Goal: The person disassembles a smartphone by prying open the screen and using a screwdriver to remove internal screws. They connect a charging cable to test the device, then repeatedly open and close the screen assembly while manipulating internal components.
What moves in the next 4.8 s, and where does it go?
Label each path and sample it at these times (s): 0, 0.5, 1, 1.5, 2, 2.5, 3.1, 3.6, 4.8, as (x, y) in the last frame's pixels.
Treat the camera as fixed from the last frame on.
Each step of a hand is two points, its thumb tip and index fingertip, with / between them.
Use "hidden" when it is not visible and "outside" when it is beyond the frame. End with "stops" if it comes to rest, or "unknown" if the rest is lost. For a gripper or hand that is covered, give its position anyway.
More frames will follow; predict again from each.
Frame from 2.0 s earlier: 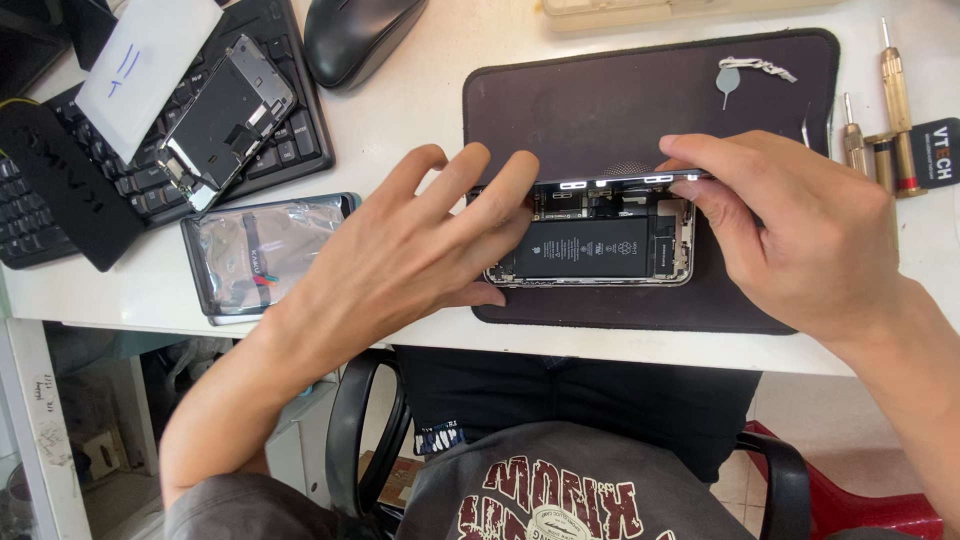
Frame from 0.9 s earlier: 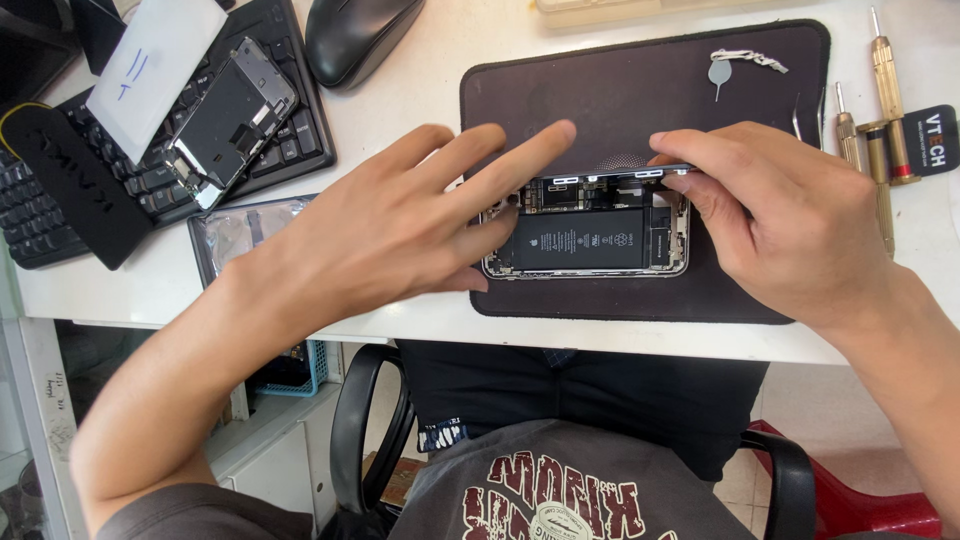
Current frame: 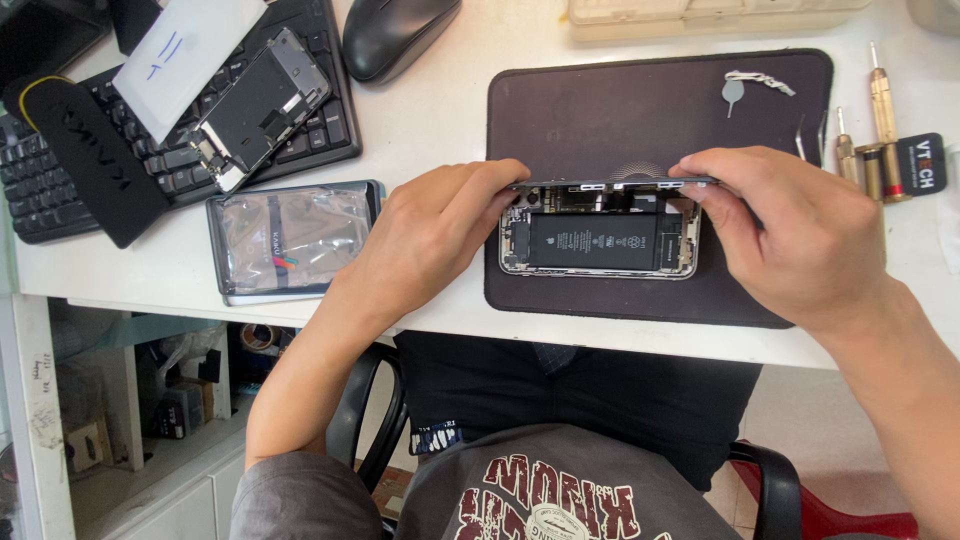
left hand: (510, 198)/(519, 169) (524, 237)/(535, 179) (528, 222)/(532, 179) (526, 227)/(527, 181) (529, 229)/(530, 185) (529, 232)/(530, 188) (531, 238)/(532, 191) (531, 238)/(532, 191) (529, 249)/(533, 193)
right hand: (690, 181)/(688, 166) (702, 212)/(676, 174) (645, 258)/(634, 248) (637, 242)/(621, 219) (627, 232)/(621, 221) (633, 232)/(629, 222) (637, 234)/(632, 224) (630, 231)/(622, 221) (647, 252)/(631, 239)

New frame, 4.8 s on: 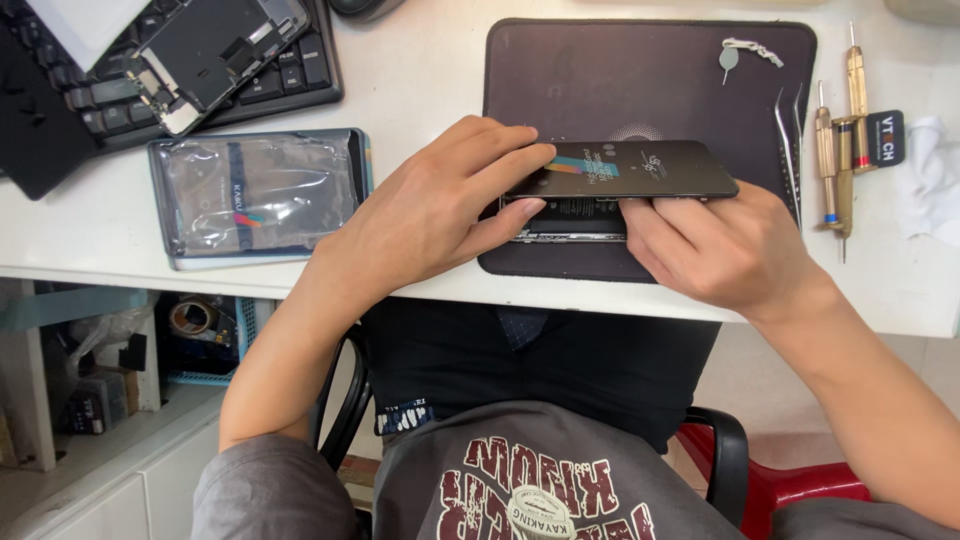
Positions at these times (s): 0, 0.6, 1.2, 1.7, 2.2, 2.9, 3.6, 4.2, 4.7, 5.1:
smartphone with loose black screen: (603, 189) (592, 207) (372, 339) (301, 409) (285, 445) (303, 443) (418, 462) (465, 469) (460, 465) (460, 463)
black charging cable: hidden hidden hidden hidden hidden (521, 200) (639, 367) (689, 455) (690, 412) (703, 410)
left hand: (536, 210)/(545, 150) (531, 254)/(549, 154) (349, 424)/(286, 278) (260, 399)/(292, 346) (236, 433)/(276, 379) (258, 434)/(299, 376) (387, 443)/(432, 393) (444, 448)/(487, 405) (440, 444)/(479, 398) (440, 442)/(480, 398)
right hand: (645, 218)/(633, 204) (626, 259)/(631, 149) (442, 393)/(387, 256) (434, 244)/(441, 227) (439, 148)/(454, 152) (523, 212)/(537, 204) (633, 401)/(639, 381) (689, 482)/(698, 473) (754, 531)/(764, 527) outside/(788, 527)

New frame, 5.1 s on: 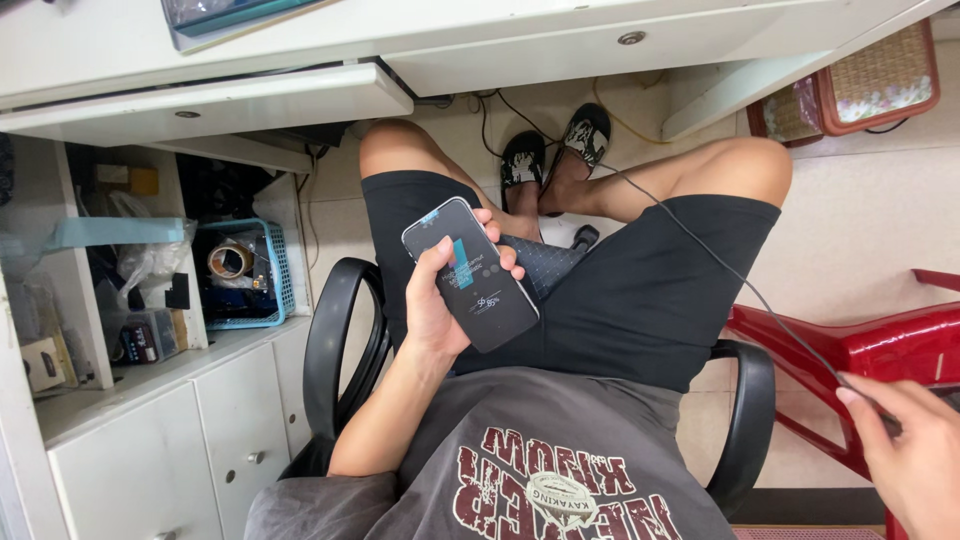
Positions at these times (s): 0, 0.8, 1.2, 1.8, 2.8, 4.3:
smartphone with loose black screen: (470, 274) (464, 257) (446, 233) (446, 231) (591, 305) (553, 197)
black charging cable: (735, 274) hidden hidden hidden (615, 213) (622, 262)
left hand: (446, 239)/(485, 215) (440, 225)/(477, 202) (419, 203)/(458, 181) (418, 204)/(461, 179) (609, 290)/(647, 284) (523, 157)/(548, 129)
right hand: (845, 394)/(849, 376) outside (560, 102)/(566, 62) (561, 195)/(572, 189) (670, 256)/(635, 233) (627, 271)/(609, 249)

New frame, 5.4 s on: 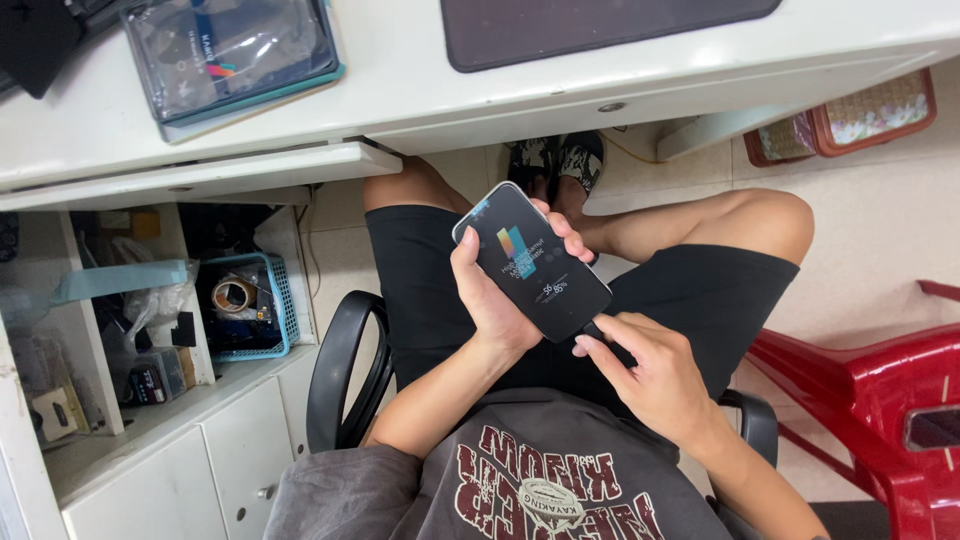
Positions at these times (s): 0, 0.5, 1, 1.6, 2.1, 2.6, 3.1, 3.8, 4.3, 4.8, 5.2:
smartphone with loose black screen: (533, 261) (533, 241) (444, 152) (371, 130) (518, 92) (577, 138) (573, 147) (571, 142) (573, 141) (569, 138) (583, 131)
black charging cable: (593, 330) (586, 337) (510, 260) (454, 223) (557, 209) hidden hidden hidden hidden hidden hidden
left hand: (464, 227)/(541, 209) (445, 183)/(555, 181) (336, 87)/(464, 75) (259, 78)/(378, 59) (422, 21)/(555, 12) (474, 76)/(602, 62) (468, 95)/(598, 80) (463, 95)/(598, 82) (462, 92)/(598, 76) (457, 89)/(596, 69) (467, 82)/(604, 62)
right hand: (584, 344)/(586, 322) (623, 314)/(635, 287) (564, 28)/outside (505, 78)/(461, 14) (602, 86)/outside (575, 245)/(647, 67) (582, 248)/(630, 94) unknown

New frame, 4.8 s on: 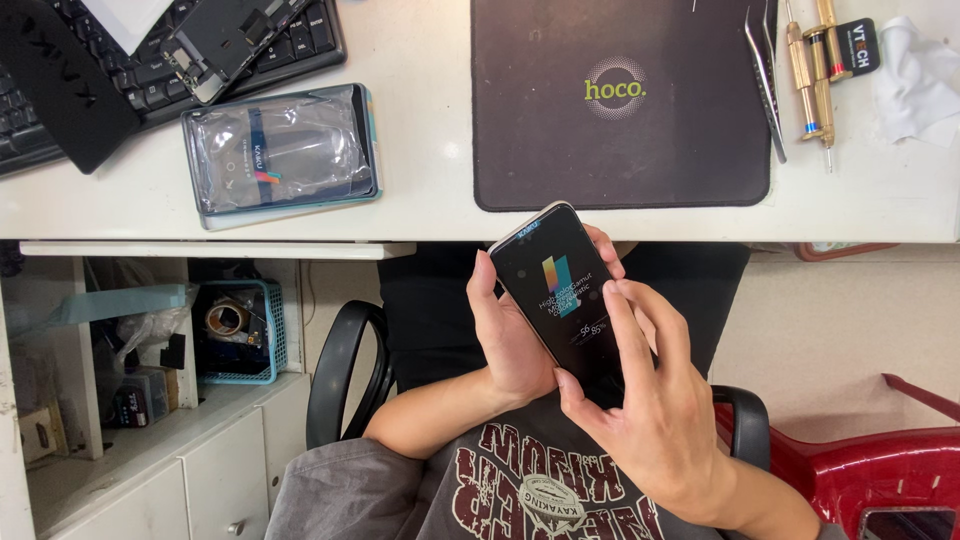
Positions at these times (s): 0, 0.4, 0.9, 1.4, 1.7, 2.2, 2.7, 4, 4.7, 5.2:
smartphone with loose black screen: (566, 301) (577, 300) (562, 291) (558, 287) (558, 285) (559, 284) (557, 284) (570, 276) stops
left hand: (474, 245)/(593, 253) (484, 246)/(600, 245) (476, 236)/(594, 234) (474, 230)/(586, 230) (473, 228)/(584, 227) (474, 227)/(583, 228) (473, 227)/(583, 226) (479, 207)/(594, 207) stops
right hand: (563, 373)/(620, 280) (568, 372)/(624, 272) (596, 380)/(632, 270) (644, 358)/(635, 272) (644, 356)/(635, 271) (645, 356)/(632, 272) (640, 355)/(632, 269) (686, 318)/(652, 256) stops

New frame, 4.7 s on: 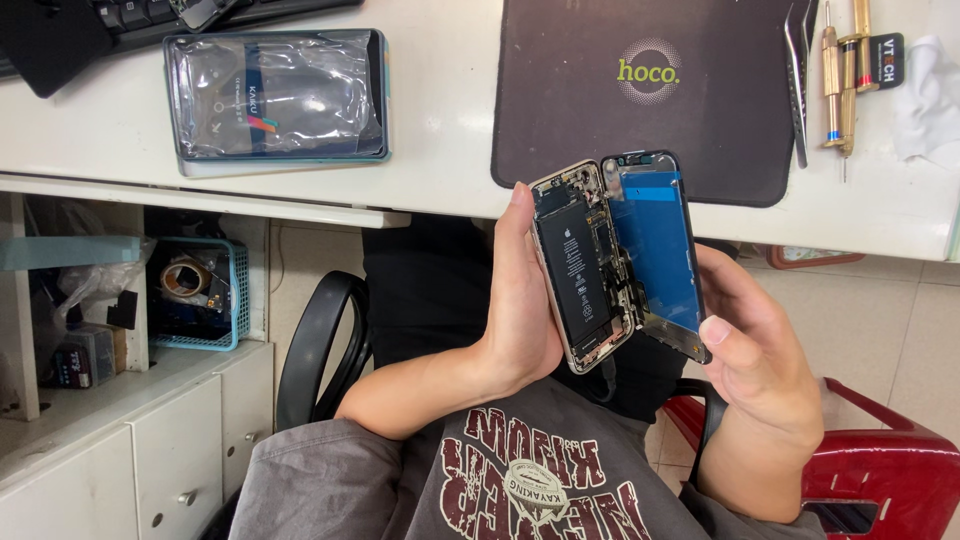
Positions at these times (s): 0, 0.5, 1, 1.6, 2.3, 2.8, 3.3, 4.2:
smartphone with loose black screen: (595, 266) (597, 264) (595, 265) (586, 277) (587, 277) (582, 278) (578, 276) (589, 242)
left hand: (515, 186)/(631, 193) (517, 183)/(634, 193) (516, 184)/(635, 196) (511, 197)/(623, 213) (511, 200)/(625, 220) (506, 202)/(618, 218) (508, 204)/(619, 218) (504, 165)/(622, 166)
right hand: (712, 320)/(676, 250) (710, 319)/(676, 248) (700, 323)/(673, 251) (664, 360)/(669, 270) (669, 370)/(670, 273) (668, 365)/(664, 268) (606, 359)/(652, 261) (561, 339)/(652, 221)

